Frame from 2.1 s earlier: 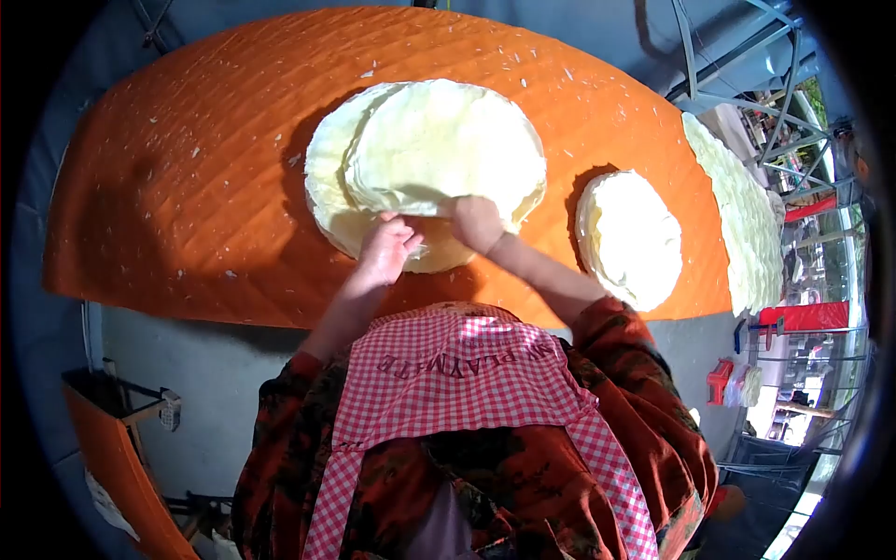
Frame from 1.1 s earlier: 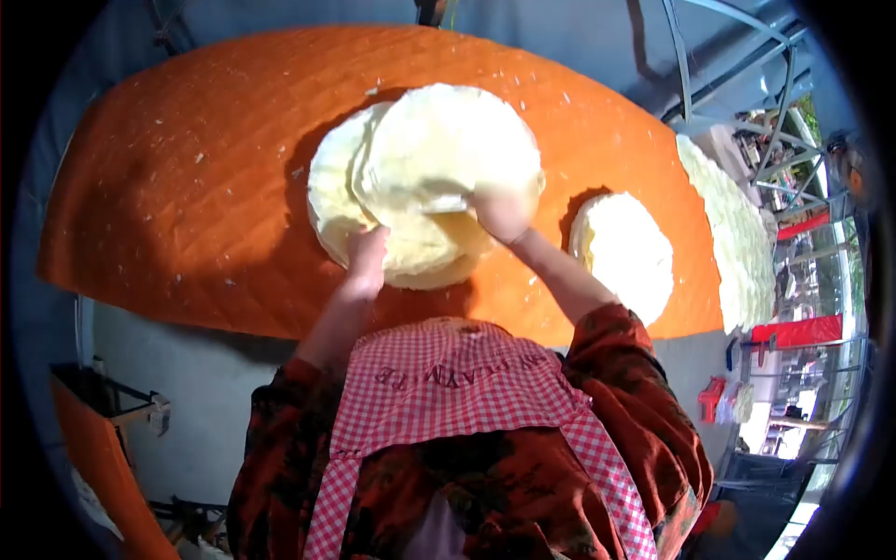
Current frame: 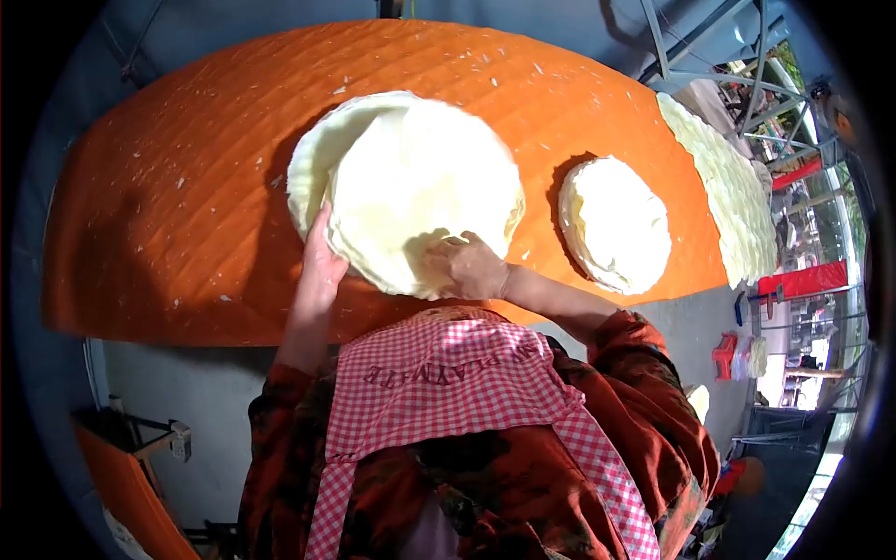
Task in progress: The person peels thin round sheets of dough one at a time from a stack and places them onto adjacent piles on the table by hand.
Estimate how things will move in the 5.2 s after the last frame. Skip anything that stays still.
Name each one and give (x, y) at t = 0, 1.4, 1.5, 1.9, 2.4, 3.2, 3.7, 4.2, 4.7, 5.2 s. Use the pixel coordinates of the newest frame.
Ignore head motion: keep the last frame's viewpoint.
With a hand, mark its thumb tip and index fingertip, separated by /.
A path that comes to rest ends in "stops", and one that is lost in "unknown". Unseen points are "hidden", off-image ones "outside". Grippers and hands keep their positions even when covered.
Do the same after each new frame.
bunch of thin round dough sheets: (424, 196) (396, 174) (396, 170) (389, 167) (390, 167) (368, 156) (383, 175) (383, 173) (390, 175) (393, 174)
left hand: (322, 201)/(343, 195) (320, 197)/(333, 193) (308, 197)/(333, 193) (330, 213)/(336, 198) (335, 208)/(336, 196) (315, 211)/(331, 206) (297, 209)/(326, 207) (301, 206)/(330, 201) (304, 205)/(335, 200) (308, 206)/(338, 200)
right hand: (444, 267)/(433, 247) (416, 208)/(425, 182) (377, 240)/(383, 200) (362, 242)/(368, 195) (362, 236)/(361, 195) (352, 220)/(354, 208) (424, 172)/(425, 170) (422, 251)/(406, 214) (455, 246)/(429, 218) (459, 214)/(441, 206)

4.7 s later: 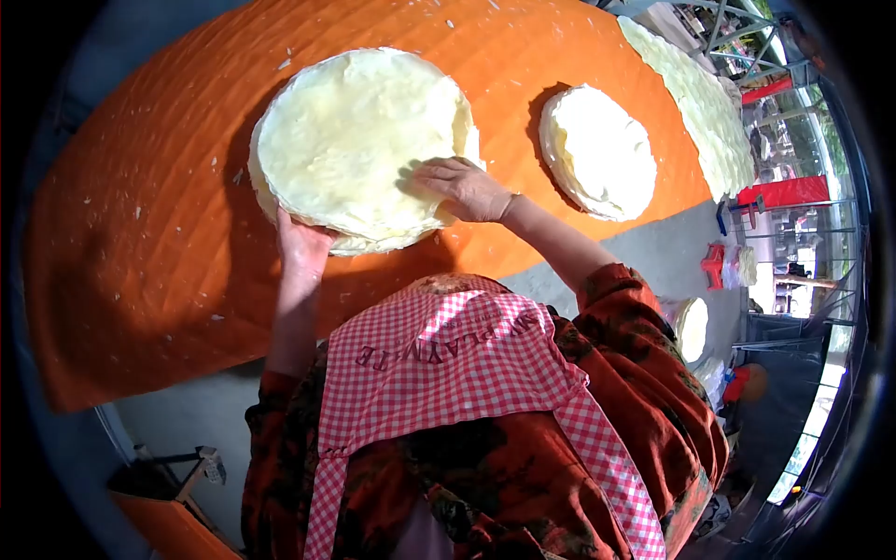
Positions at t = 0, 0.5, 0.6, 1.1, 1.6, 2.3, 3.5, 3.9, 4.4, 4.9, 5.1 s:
bunch of thin round dough sheets: (364, 143) (365, 141) (366, 142) (374, 142) (363, 112) (389, 162) (393, 166) (402, 176) (438, 179) (637, 134) (606, 156)
left hand: (277, 199)/(308, 184) (281, 198)/(310, 183) (278, 199)/(308, 183) (275, 185)/(307, 171) (256, 178)/(289, 161) (309, 188)/(307, 186) (329, 201)/(324, 193) (352, 230)/(345, 223) (353, 174)/(344, 161) (618, 130)/(596, 101) (591, 162)/(576, 146)
right hand: (449, 204)/(416, 181) (445, 170)/(425, 165) (451, 173)/(430, 166) (435, 228)/(417, 183) (430, 148)/(412, 138) (479, 133)/(467, 136) (492, 186)/(472, 182) (489, 204)/(473, 201) (532, 201)/(536, 178) (695, 172)/(692, 155) (657, 181)/(654, 173)

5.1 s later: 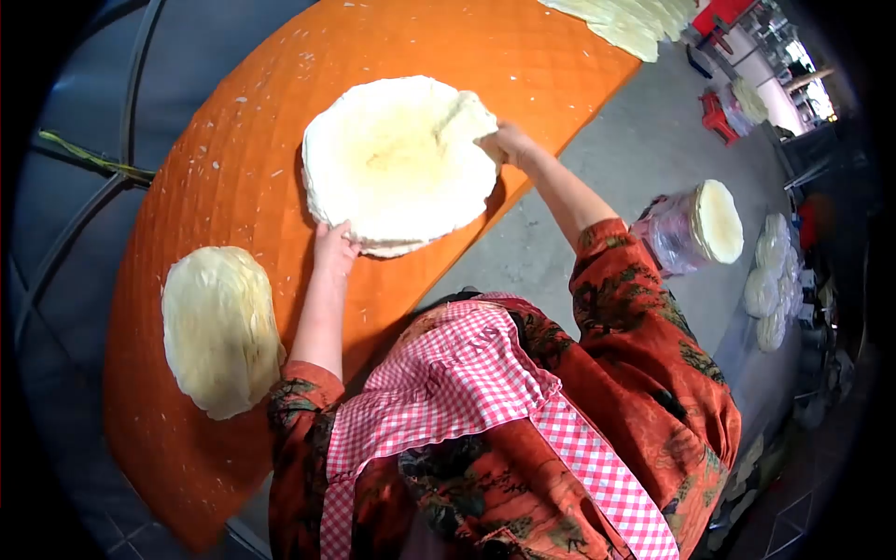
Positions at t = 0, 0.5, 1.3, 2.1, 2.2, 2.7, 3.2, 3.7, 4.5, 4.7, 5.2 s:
bunch of thin round dough sheets: (400, 160) (395, 162) (398, 160) (398, 168) (398, 168) (398, 168) (402, 163) (398, 153) (385, 31) (519, 19) (538, 118)
left hand: (343, 218)/(330, 207) (321, 216)/(308, 220) (316, 164)/(301, 157) (351, 169)/(333, 137) (356, 174)/(337, 144) (359, 175)/(342, 146) (359, 174)/(341, 145) (310, 178)/(294, 167) (339, 230)/(339, 228) (325, 202)/(321, 199) (329, 184)/(311, 180)
right hand: (472, 138)/(471, 126) (479, 127)/(489, 118) (470, 131)/(477, 128) (423, 121)/(421, 96) (431, 133)/(430, 106) (490, 125)/(490, 124) (472, 150)/(476, 165) (460, 147)/(468, 154) outside (593, 58)/(584, 46) (568, 167)/(572, 164)

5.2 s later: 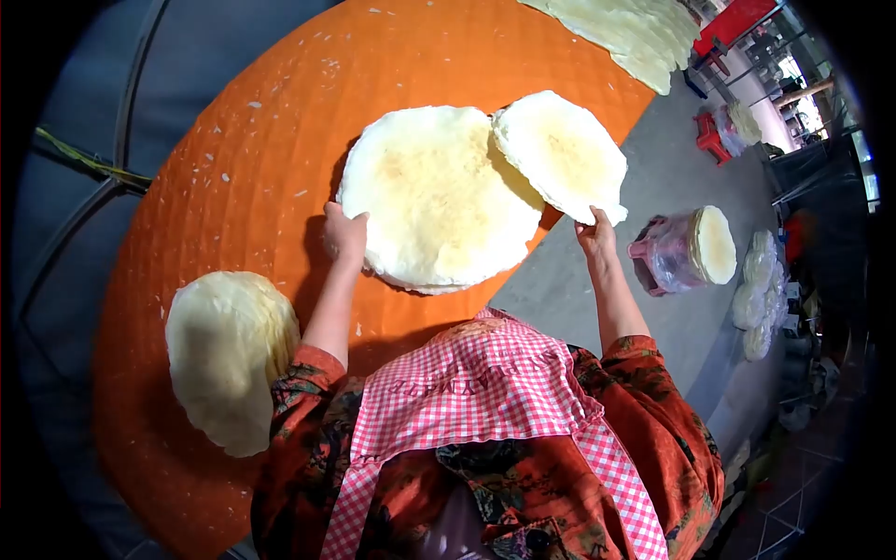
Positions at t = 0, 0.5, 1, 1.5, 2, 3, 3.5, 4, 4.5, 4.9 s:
bunch of thin round dough sheets: (563, 154) (569, 152) (546, 64) (469, 124) (444, 173) (421, 202) (420, 197) (419, 197) (410, 198) (410, 198)
left hand: (365, 216)/(344, 210) (365, 212)/(363, 212) (359, 211)/(356, 212) (361, 227)/(368, 195) (399, 271)/(395, 250) (405, 273)/(389, 264) (414, 274)/(400, 264) (382, 264)/(352, 268) (449, 270)/(434, 234) (451, 276)/(431, 248)
right hand: (593, 207)/(595, 203) (600, 201)/(602, 197) (592, 28)/(594, 19) outside (446, 67)/(438, 58) (533, 168)/(518, 166) (523, 215)/(525, 204) (505, 205)/(517, 193) (474, 205)/(485, 168) (389, 194)/(377, 160)

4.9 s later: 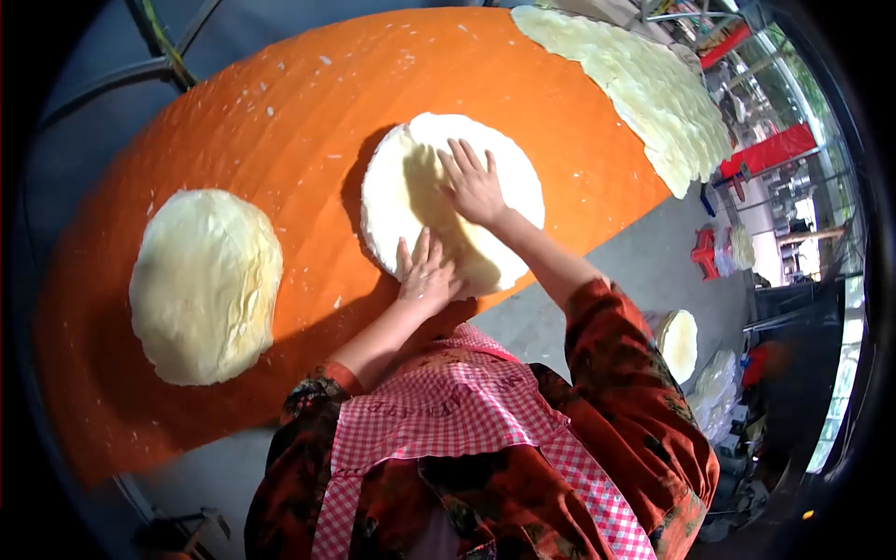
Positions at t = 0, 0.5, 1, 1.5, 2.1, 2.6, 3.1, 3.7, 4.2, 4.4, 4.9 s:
thin round dough sheets: (204, 286) (204, 286) (204, 286) (189, 286) (175, 261) (189, 286) (183, 290) (123, 244) (114, 178) (104, 237) (189, 282)
left hand: (463, 283)/(452, 252) (465, 284)/(460, 246) (422, 308)/(420, 280) (215, 410)/(219, 402) (192, 384)/(189, 379) (193, 378)/(194, 370) (184, 377)/(187, 363) (197, 363)/(198, 352) (200, 365)/(193, 358) (193, 374)/(184, 368) (189, 369)/(189, 355)
right hand: (440, 186)/(444, 152) (406, 147)/(413, 128) (357, 126)/(361, 102) (213, 327)/(206, 324) (204, 300)/(191, 301) (218, 336)/(203, 335) (213, 348)/(197, 334) (105, 241)/(103, 237) (63, 163)/(68, 152) (117, 265)/(112, 269) (216, 320)/(210, 315)

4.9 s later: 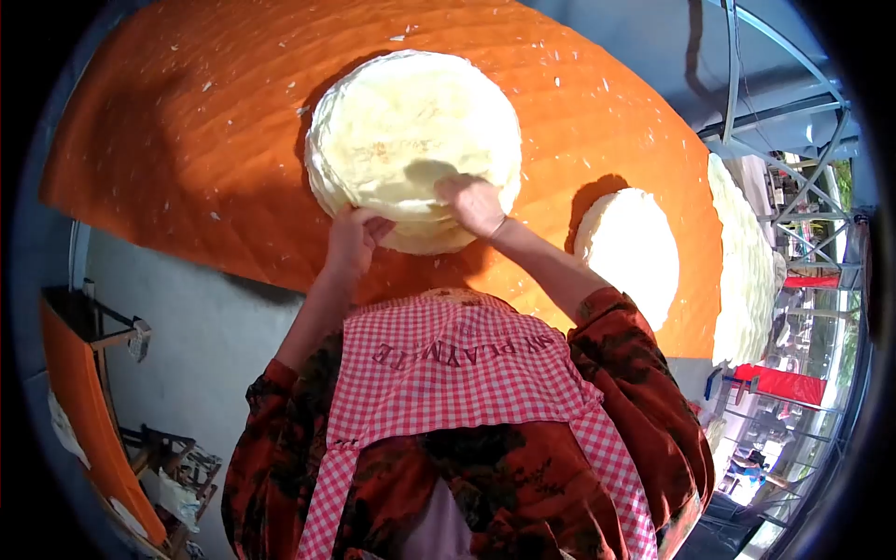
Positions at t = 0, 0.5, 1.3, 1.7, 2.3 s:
thin round dough sheets: (414, 133) (405, 67) (416, 131) (412, 126) (413, 136)
left hand: (372, 208)/(373, 195) (378, 206)/(368, 191) (367, 197)/(371, 199) (373, 187)/(381, 183) (349, 214)/(345, 210)
right hand: (449, 194)/(446, 185) (491, 91)/(485, 82) (426, 196)/(428, 183) (436, 188)/(428, 174) (446, 191)/(433, 184)

